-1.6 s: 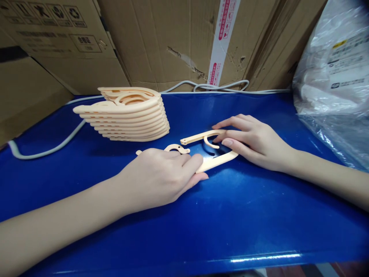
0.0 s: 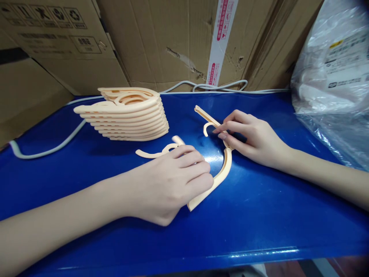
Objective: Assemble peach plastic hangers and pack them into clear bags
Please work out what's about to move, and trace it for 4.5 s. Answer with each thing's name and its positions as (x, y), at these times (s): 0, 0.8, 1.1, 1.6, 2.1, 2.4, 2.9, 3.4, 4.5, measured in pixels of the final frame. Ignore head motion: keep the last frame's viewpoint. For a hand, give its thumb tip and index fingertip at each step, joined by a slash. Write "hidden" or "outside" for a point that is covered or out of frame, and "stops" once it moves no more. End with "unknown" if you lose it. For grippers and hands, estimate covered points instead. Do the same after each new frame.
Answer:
peach folding plastic hanger: (220, 162) (221, 161) (221, 160) (222, 160) (221, 158) (216, 158) (225, 168) (237, 205) (196, 163)
small peach plastic hook: (161, 152) (161, 152) (161, 152) (161, 152) (161, 152) (161, 152) (161, 152) (161, 152) (223, 135)
left hand: (188, 188)/(198, 193) (194, 168)/(209, 181) (207, 182)/(215, 185) (211, 201)/(216, 174) (203, 185)/(217, 177) (203, 181)/(216, 176) (200, 181)/(220, 184) (221, 213)/(225, 216) (192, 154)/(192, 157)
right hand: (223, 137)/(214, 135) (222, 136)/(214, 136) (222, 136)/(214, 136) (222, 136)/(214, 137) (224, 139)/(212, 138) (226, 143)/(217, 144) (223, 149)/(216, 150) (199, 151)/(193, 154) (231, 144)/(234, 153)

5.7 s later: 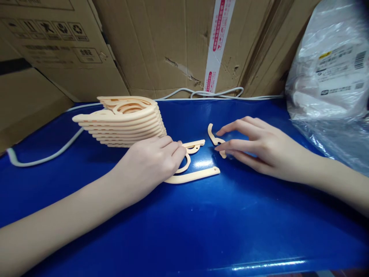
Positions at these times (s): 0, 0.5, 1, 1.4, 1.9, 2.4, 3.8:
peach folding plastic hanger: (186, 163) (185, 162) (190, 166) (192, 168) (193, 163) (193, 160) (198, 159)
small peach plastic hook: (217, 142) (220, 141) (231, 148) (238, 146) (235, 140) (226, 150) (231, 158)
left hand: (176, 149)/(182, 149) (174, 149)/(180, 149) (202, 177)/(201, 165) (202, 176)/(196, 173) (202, 171)/(193, 173) (201, 166)/(193, 171) (202, 168)/(204, 166)
right hand: (231, 153)/(218, 153) (226, 151)/(223, 148) (225, 156)/(232, 151) (226, 151)/(233, 152) (235, 142)/(236, 145) (226, 155)/(223, 159) (222, 163)/(209, 164)

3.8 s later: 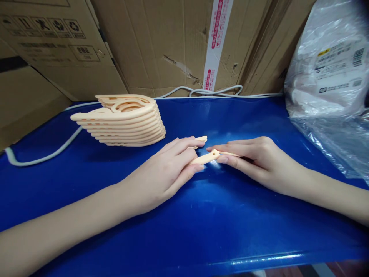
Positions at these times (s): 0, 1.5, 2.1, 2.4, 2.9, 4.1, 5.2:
peach folding plastic hanger: (197, 157) (197, 162) (198, 164) (198, 164) (198, 165) (195, 171) (192, 169)
small peach plastic hook: (229, 155) (230, 164) (231, 166) (231, 168) (231, 168) (237, 177) (223, 146)
left hand: (201, 166)/(203, 163) (198, 170)/(198, 176) (199, 173)/(197, 177) (199, 174)/(196, 179) (201, 175)/(194, 180) (201, 175)/(197, 170) (188, 158)/(195, 146)
right hand: (220, 160)/(207, 161) (220, 165)/(215, 158) (217, 165)/(224, 165) (216, 167)/(224, 165) (217, 169)/(221, 171) (219, 190)/(227, 177) (217, 177)/(215, 148)

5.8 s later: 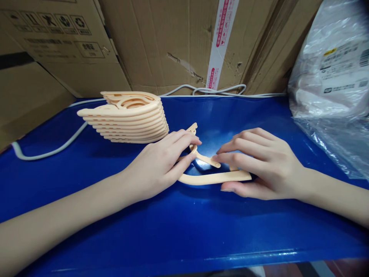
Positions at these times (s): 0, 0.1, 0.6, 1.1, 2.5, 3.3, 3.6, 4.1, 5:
peach folding plastic hanger: (197, 169) (197, 171) (196, 177) (196, 165) (210, 170) (208, 153) (209, 152) (208, 152) hidden
small peach plastic hook: (216, 163) (215, 166) hidden hidden (197, 167) (197, 160) (199, 162) (197, 160) hidden
left hand: (196, 153)/(201, 146) (195, 155)/(202, 150) (194, 158)/(202, 155) (193, 156)/(202, 153) (201, 182)/(208, 153) (205, 171)/(207, 135) (208, 180)/(207, 132) (207, 174)/(206, 133) unknown
right hand: (221, 187)/(217, 163) (221, 190)/(217, 167) (219, 199)/(207, 185) (222, 171)/(210, 166) (220, 172)/(210, 155) (228, 150)/(233, 159) (230, 145)/(234, 156) (228, 149)/(239, 159) (226, 146)/(214, 130)

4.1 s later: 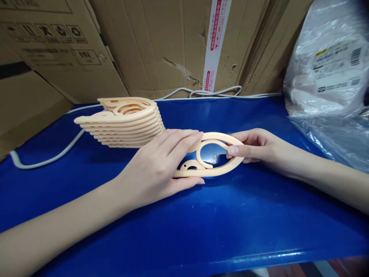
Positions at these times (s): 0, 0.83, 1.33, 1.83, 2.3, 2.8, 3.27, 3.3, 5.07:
peach folding plastic hanger: (204, 155) hidden hidden (116, 96) (116, 101) (117, 104) stops
small peach plastic hook: (193, 164) hidden hidden (98, 97) (99, 103) (100, 106) stops
right hand: (223, 153)/(234, 162) (222, 149)/(210, 133) (221, 145)/(209, 130) unknown

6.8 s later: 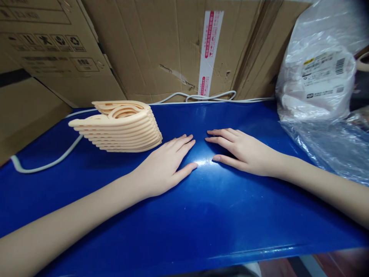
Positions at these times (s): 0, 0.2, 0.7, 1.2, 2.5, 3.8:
clear plastic bag: (329, 148) (329, 148) (329, 148) (328, 144) (244, 207) (239, 188)
right hand: (213, 159)/(205, 140) (214, 160)/(205, 142) (270, 123)/(284, 112) (287, 108)/(281, 114) (211, 150)/(215, 149) (222, 129)/(225, 124)

